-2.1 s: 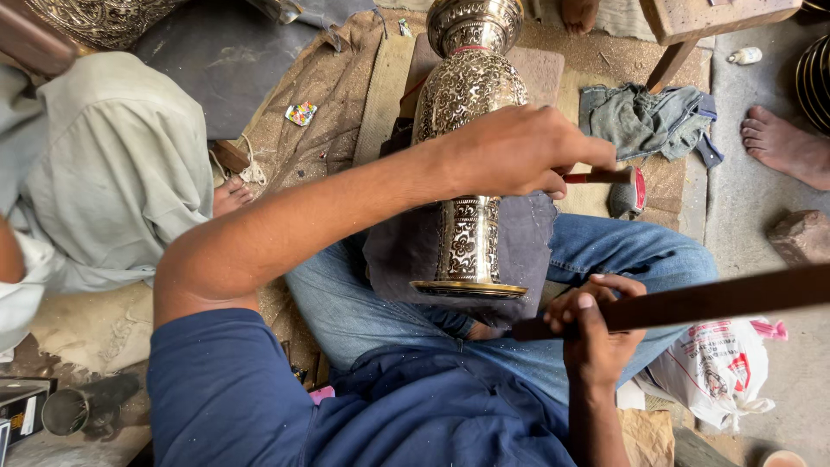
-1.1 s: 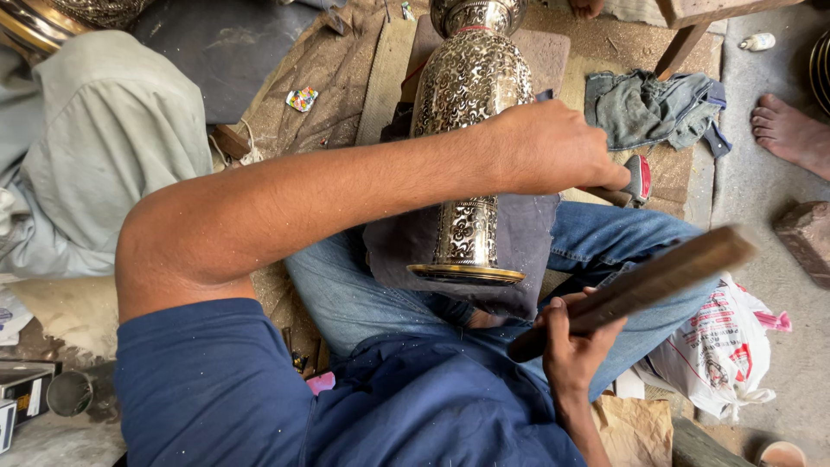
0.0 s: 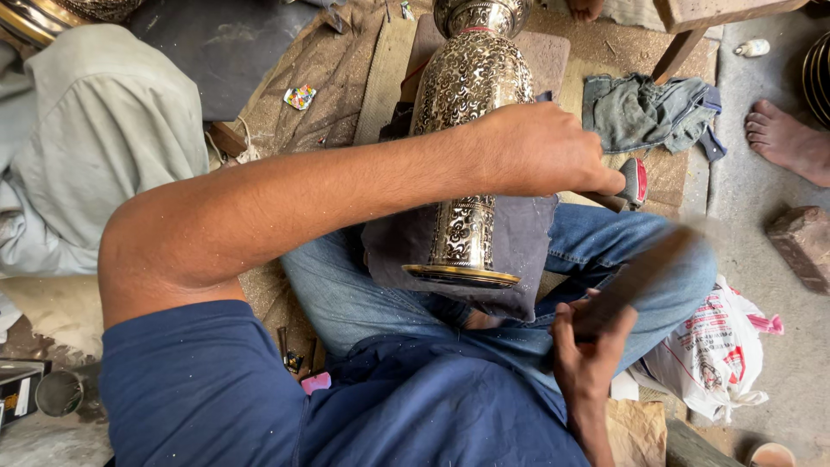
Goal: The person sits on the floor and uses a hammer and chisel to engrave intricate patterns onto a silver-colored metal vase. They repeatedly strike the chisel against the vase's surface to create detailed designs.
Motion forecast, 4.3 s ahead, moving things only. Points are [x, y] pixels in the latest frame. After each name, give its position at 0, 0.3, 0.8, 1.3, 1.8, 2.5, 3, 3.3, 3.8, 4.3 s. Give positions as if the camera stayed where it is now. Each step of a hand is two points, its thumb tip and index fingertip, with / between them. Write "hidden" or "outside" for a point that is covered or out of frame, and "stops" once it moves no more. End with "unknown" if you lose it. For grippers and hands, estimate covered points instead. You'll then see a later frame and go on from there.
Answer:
wooden striking stick: [625, 288] [628, 281] [657, 300] [680, 307] [632, 263] [684, 293] [676, 277] [659, 263] [716, 281] [649, 246]
chisel with red tip: [594, 196] [593, 195] [594, 197] [591, 196] [587, 193] [575, 193] [574, 190] [569, 182] [564, 186] [557, 182]
left hand: [576, 177]/[596, 179] [577, 178]/[604, 182] [578, 175]/[606, 180] [574, 176]/[606, 184] [562, 177]/[590, 179] [554, 173]/[594, 178] [544, 175]/[595, 180] [537, 178]/[591, 175] [534, 182]/[578, 172] [527, 183]/[576, 173]
right hand: [564, 306]/[601, 296] [572, 310]/[612, 298] [578, 309]/[617, 297] [578, 307]/[621, 299] [588, 305]/[631, 290] [604, 303]/[649, 294] [611, 298]/[665, 284] [612, 297]/[672, 274] [619, 293]/[676, 268] [628, 291]/[689, 268]

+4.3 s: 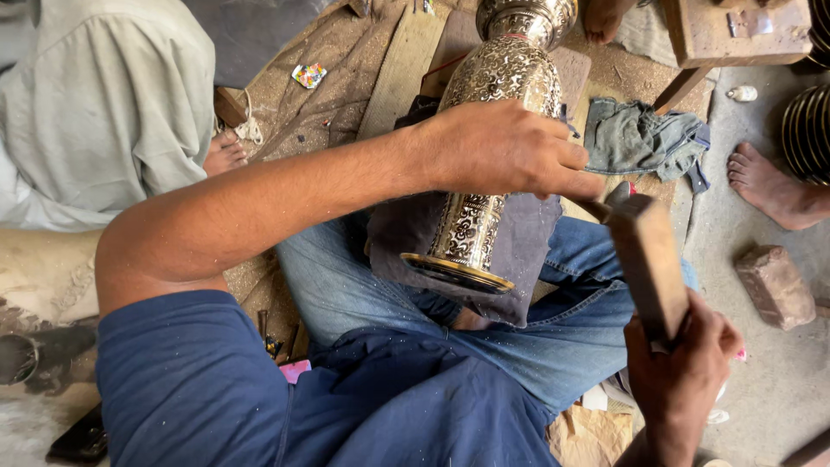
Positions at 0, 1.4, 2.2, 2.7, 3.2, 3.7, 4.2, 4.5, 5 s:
wooden striking stick: [654, 275] [686, 288] [737, 302] [661, 262] [743, 297] [776, 300] [691, 251] [689, 255] [761, 264]
chisel with red tip: [584, 201] [576, 196] [566, 193] [561, 186] [557, 191] [552, 189] [550, 189] [545, 185] [538, 184]
left hand: [552, 198]/[605, 195] [548, 184]/[592, 182] [539, 187]/[582, 178] [535, 188]/[570, 177] [527, 180]/[567, 175] [525, 175]/[561, 175] [522, 173]/[555, 174] [518, 179]/[555, 171] [509, 175]/[548, 167]
right hand: [627, 315]/[690, 301] [652, 311]/[707, 293] [653, 302]/[731, 283] [656, 304]/[722, 282] [672, 293]/[719, 284] [671, 277]/[712, 259] [699, 285]/[749, 255] [713, 272]/[734, 245] [706, 288]/[742, 230]

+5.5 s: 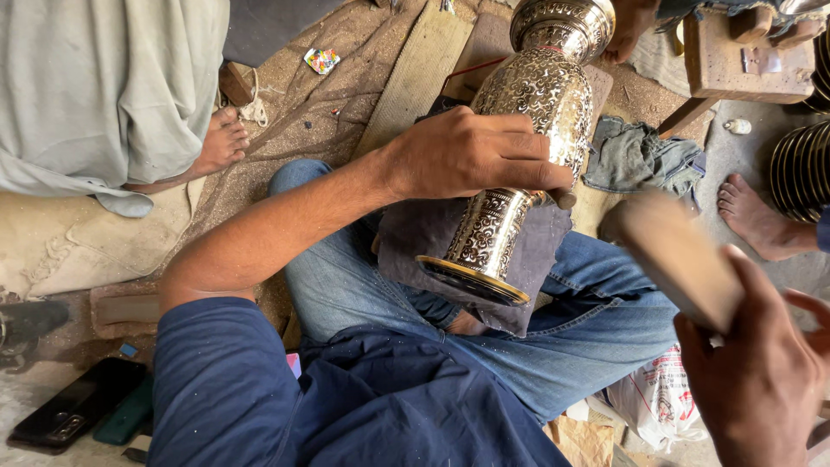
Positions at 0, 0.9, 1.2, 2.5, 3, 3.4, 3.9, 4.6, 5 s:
wooden striking stick: [682, 266] [635, 255] [680, 280] [627, 258] [658, 278] [626, 269] [637, 305] [626, 276] [581, 276]
chisel with red tip: [558, 193] [537, 188] [542, 189] [516, 184] [515, 185] [509, 184] [506, 183] [496, 175] [484, 179]
left hand: [531, 185]/[565, 175] [527, 183]/[557, 177] [523, 191]/[550, 176] [508, 176]/[533, 168] [502, 171]/[529, 169] [499, 169]/[522, 167] [495, 166]/[516, 163] [491, 174]/[503, 164] [490, 183]/[496, 173]
right hand: [688, 303]/[759, 268] [685, 292]/[730, 251] [682, 301]/[728, 251] [690, 302]/[722, 250] [682, 307]/[726, 238] [691, 305]/[721, 251] [684, 301]/[712, 242] [683, 290]/[706, 233] [689, 296]/[698, 227]

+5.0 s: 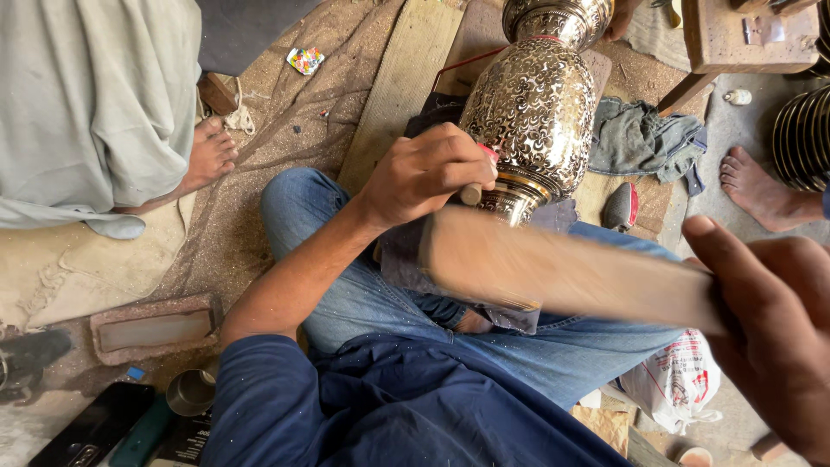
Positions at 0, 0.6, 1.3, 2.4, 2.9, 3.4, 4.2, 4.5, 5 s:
wooden striking stick: [581, 275] [576, 248] [567, 246] [533, 254] [493, 291] [514, 269] [482, 261] [445, 266] [405, 348]
chisel with red tip: [477, 179] [483, 158] [479, 157] [453, 180] [448, 187] [449, 188] [442, 188] [438, 187] [438, 196]
left hand: [483, 182]/[489, 173] [483, 182]/[488, 170] [476, 188]/[478, 174] [474, 186]/[466, 170] [468, 194]/[466, 177] [474, 191]/[468, 175] [471, 189]/[457, 176] [472, 192]/[446, 184] [469, 190]/[447, 186]
right hand: [693, 291]/[703, 223] [681, 292]/[684, 232] [676, 299]/[673, 228] [649, 295]/[627, 217] [680, 292]/[641, 210] [671, 286]/[642, 227] [625, 289]/[608, 222] [616, 264]/[579, 185] [617, 287]/[614, 213]

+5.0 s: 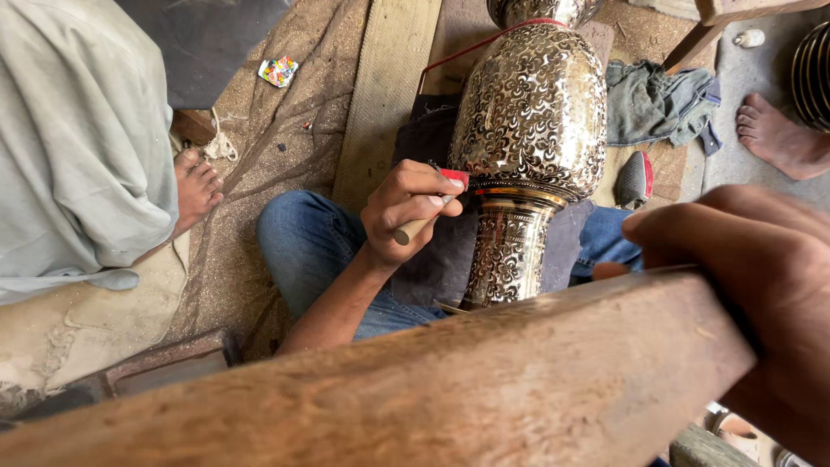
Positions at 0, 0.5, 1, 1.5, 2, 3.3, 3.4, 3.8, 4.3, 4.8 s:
wooden striking stick: [415, 396] [424, 359] [452, 319] [738, 202] [683, 316] [720, 349] [720, 364] [710, 305] [680, 289] [654, 279]
chisel with red tip: [428, 210] [430, 210] [427, 211] [332, 98] [451, 14] [631, 45] [602, 85] [643, 183] [639, 206] [643, 206]
engraved silver metal vase: [529, 127] [529, 127] [529, 127] [529, 127] [509, 122] [521, 90] stops
left hand: [461, 195]/[435, 200] [461, 201]/[441, 201] [453, 200]/[440, 203] [368, 99]/[343, 83] outside [645, 46]/[642, 21] [636, 95]/[630, 61] [624, 199]/[693, 168] [607, 199]/[679, 199] [612, 189]/[676, 196]
right hand: [641, 295]/[628, 215] [639, 292]/[592, 206] [645, 283]/[606, 206] [711, 290]/[721, 245] [579, 317]/[595, 317] [618, 312]/[637, 306] [609, 322]/[629, 306] [612, 317]/[623, 296] [623, 319]/[666, 294] [612, 312]/[656, 304]

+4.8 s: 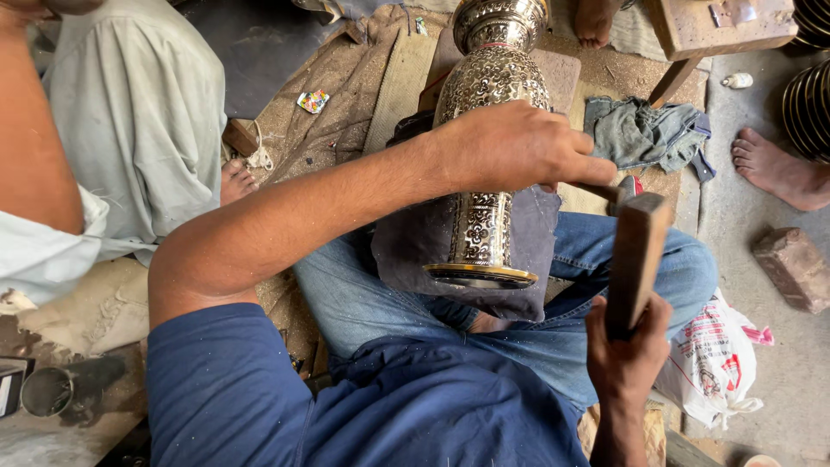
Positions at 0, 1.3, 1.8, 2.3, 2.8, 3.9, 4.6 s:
wooden striking stick: [633, 272] [715, 281] [646, 255] [714, 268] [638, 244] [662, 244] [681, 241]
chisel with red tip: [593, 188] [588, 188] [578, 184] [566, 183] [556, 179] [551, 178] [544, 174]
left hand: [568, 176]/[617, 177] [558, 182]/[604, 169] [550, 177]/[592, 165] [541, 171]/[578, 166] [534, 180]/[567, 164] [524, 173]/[558, 160] [512, 163]/[552, 159]
right hand: [596, 304]/[637, 296] [616, 298]/[667, 281] [633, 295]/[685, 278] [639, 296]/[688, 272] [652, 287]/[698, 270] [667, 276]/[715, 260] [675, 267]/[720, 237]

